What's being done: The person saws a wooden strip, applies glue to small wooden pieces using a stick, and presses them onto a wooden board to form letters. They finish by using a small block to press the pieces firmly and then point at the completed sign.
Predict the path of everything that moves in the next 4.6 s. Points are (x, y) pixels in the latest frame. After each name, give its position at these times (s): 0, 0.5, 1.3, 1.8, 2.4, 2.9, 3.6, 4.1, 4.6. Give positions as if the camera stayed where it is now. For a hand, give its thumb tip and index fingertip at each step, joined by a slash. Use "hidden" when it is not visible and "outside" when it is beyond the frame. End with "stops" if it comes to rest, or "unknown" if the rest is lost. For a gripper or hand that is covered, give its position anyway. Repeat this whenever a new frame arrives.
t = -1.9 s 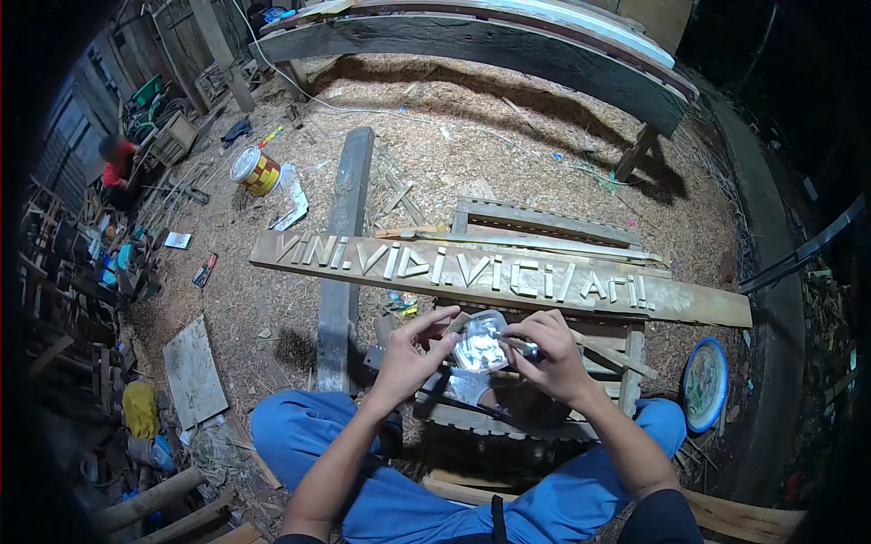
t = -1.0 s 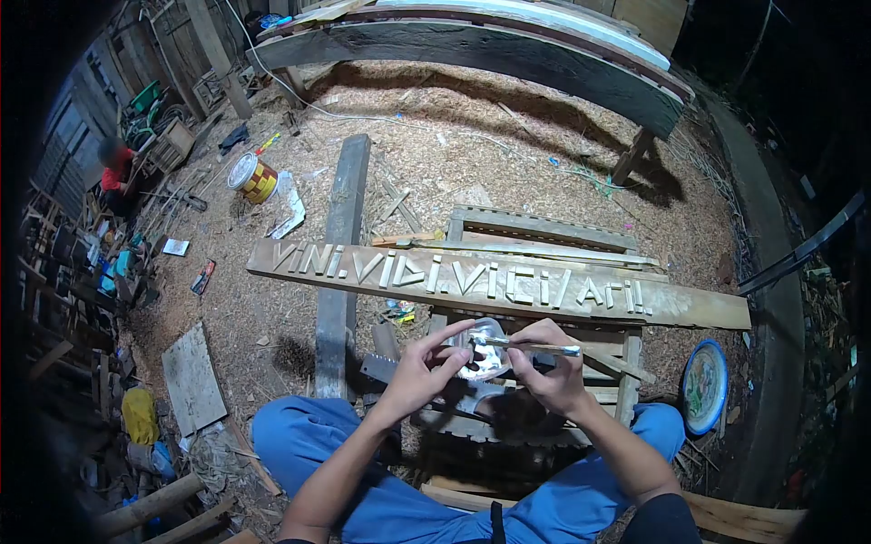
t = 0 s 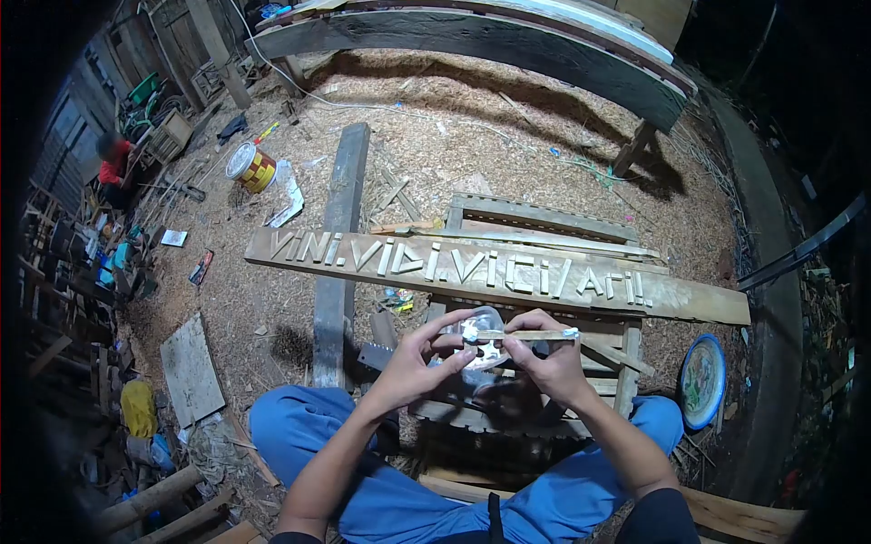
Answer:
flat wooden glue stick: (525, 335) (524, 334) (542, 321) (539, 322) (539, 321) (541, 317) (546, 323) (549, 319) (538, 325)
small wooden piece: (470, 336) (469, 335) (480, 333) (485, 343) (484, 342) (489, 339) (493, 345) stops
left hand: (473, 356)/(472, 310) (474, 356)/(469, 305) (480, 352)/(468, 312) (487, 356)/(475, 318) (487, 359)/(472, 318) (489, 359)/(475, 319) (490, 364)/(482, 324) stops
right hand: (505, 342)/(505, 328) (507, 341)/(503, 329) (524, 326)/(523, 315) (521, 330)/(518, 322) (524, 324)/(518, 322) (529, 320)/(527, 319) (530, 324)/(527, 323) (534, 319)/(530, 321) (526, 324)/(524, 325)

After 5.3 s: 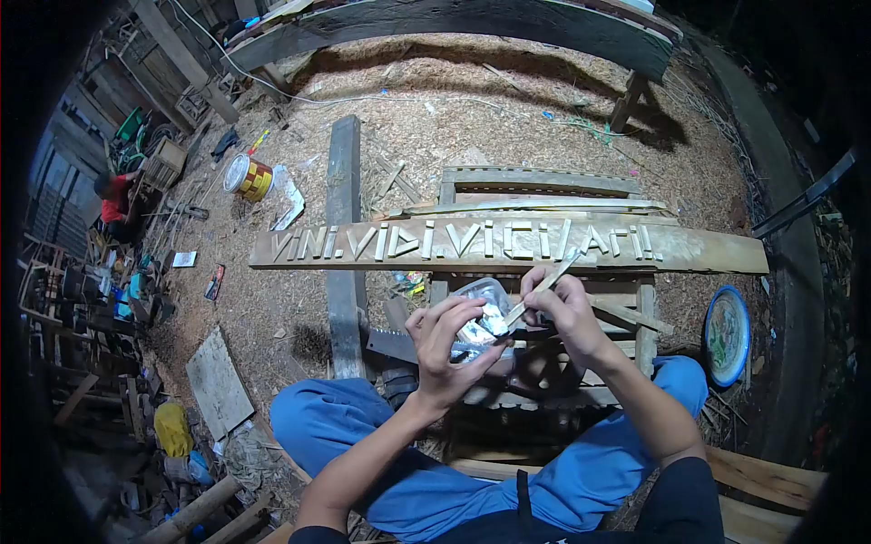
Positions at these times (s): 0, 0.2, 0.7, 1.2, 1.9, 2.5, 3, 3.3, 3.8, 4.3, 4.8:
flat wooden glue stick: (539, 290) (552, 287) (548, 287) (539, 297) (538, 297) (543, 290) (545, 293) (543, 296) (557, 286) (542, 297) (555, 285)

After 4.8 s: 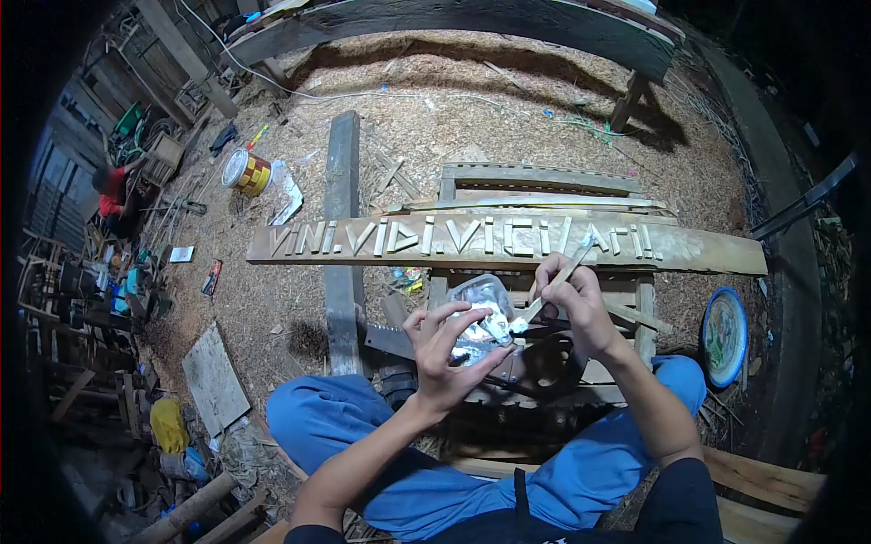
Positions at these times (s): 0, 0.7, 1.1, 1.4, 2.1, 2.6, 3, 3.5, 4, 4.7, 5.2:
flat wooden glue stick: (557, 282) (547, 287) (548, 288) (555, 282) (556, 282) (547, 289) (546, 289) (539, 297) (546, 294) (544, 295) (555, 284)
right hand: (537, 287)/(537, 291) (531, 290)/(528, 291) (531, 290)/(530, 293) (541, 285)/(538, 285) (538, 288)/(537, 288) (533, 293)/(531, 293) (531, 290)/(530, 293) (522, 302)/(523, 302) (527, 297)/(526, 298) (529, 297)/(528, 299) (538, 284)/(537, 286)

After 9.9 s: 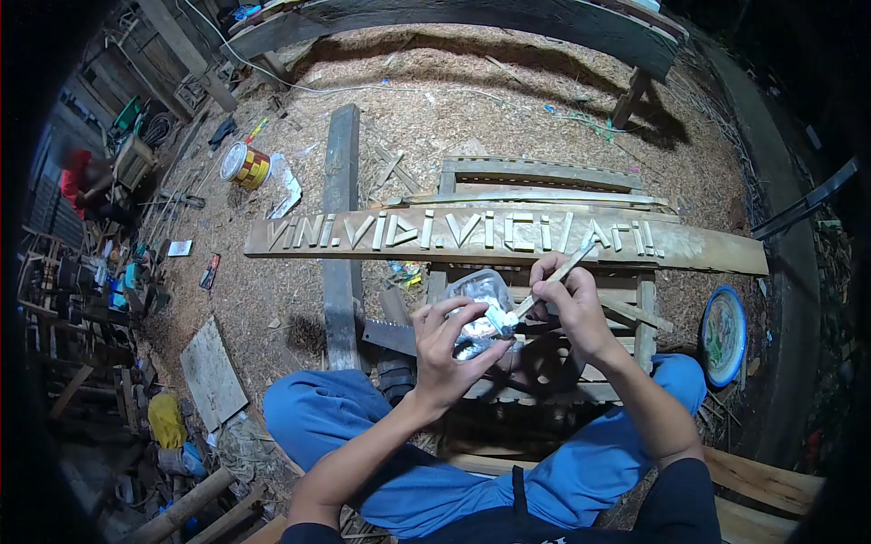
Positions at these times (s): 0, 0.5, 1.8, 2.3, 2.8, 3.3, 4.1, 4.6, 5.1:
flat wooden glue stick: (554, 279) (546, 287) (554, 281) (551, 285) (551, 291) (550, 288) (549, 286) (560, 273) (517, 292)
small wooden piece: (498, 321) (499, 324) (493, 324) (496, 324) (499, 325) (504, 326) (501, 323) (498, 320) (458, 292)
right hand: (533, 280)/(531, 281) (525, 290)/(526, 291) (532, 284)/(534, 287) (530, 287)/(532, 288) (528, 302)/(528, 303) (528, 300)/(528, 298) (532, 290)/(533, 292) (537, 279)/(536, 279) (504, 303)/(506, 285)

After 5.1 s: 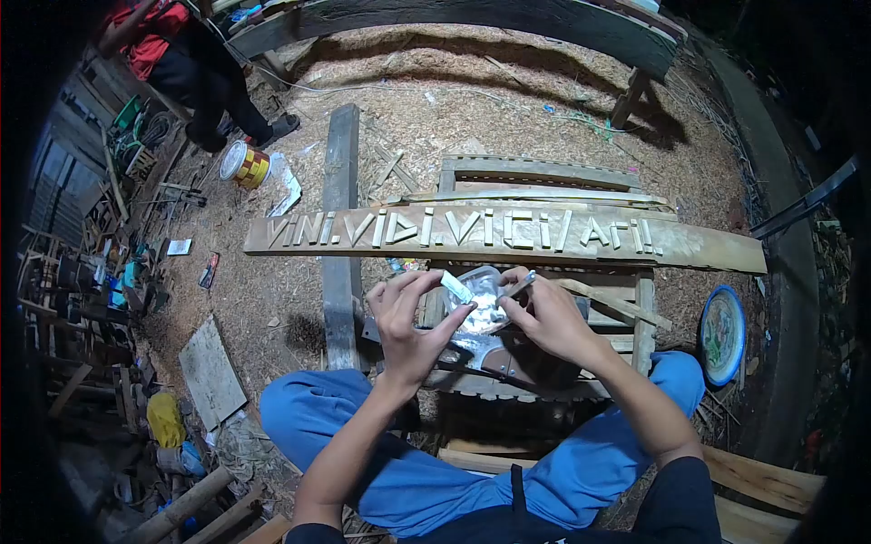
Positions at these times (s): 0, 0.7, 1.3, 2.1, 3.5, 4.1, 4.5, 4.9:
small wooden piece: (457, 288) (472, 299) (470, 297) (490, 311) (497, 308) (494, 310) (499, 295) (620, 211)
left hand: (460, 306)/(439, 272) (478, 318)/(457, 284) (475, 314)/(448, 280) (487, 330)/(469, 298) (476, 314)/(467, 286) (475, 320)/(470, 282) (483, 316)/(470, 266) (516, 291)/(504, 237)
right hand: (504, 299)/(506, 281) (504, 289)/(518, 289) (496, 309)/(498, 293) (490, 323)/(498, 301) (500, 314)/(505, 292) (496, 322)/(502, 297) (500, 309)/(500, 285) (615, 224)/(622, 205)

